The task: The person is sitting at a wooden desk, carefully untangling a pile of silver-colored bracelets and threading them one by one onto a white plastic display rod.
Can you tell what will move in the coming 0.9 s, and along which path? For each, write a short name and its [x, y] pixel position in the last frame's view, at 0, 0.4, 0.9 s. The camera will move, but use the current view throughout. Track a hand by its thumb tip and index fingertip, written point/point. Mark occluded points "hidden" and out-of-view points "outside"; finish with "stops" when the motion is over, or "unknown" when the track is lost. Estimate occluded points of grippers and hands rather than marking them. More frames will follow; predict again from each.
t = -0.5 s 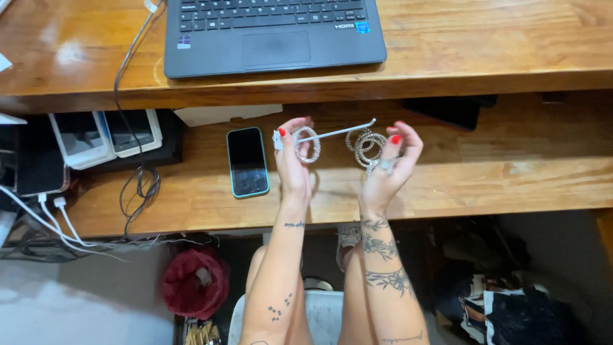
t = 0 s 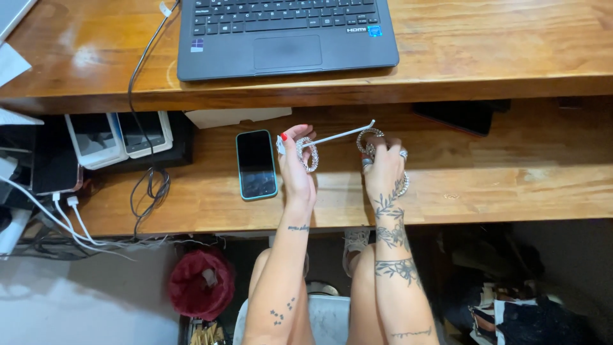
white plastic display rod: [329, 137] [328, 138] [346, 138]
silver bracelet: [306, 155] [305, 156] [327, 158]
silver bracelet: [389, 150] [394, 148] [335, 152]
left hand: [282, 135]/[304, 126] [281, 135]/[303, 127] [300, 138]/[324, 127]
right hand: [364, 158]/[370, 142] [392, 143]/[396, 138] [373, 144]/[379, 130]

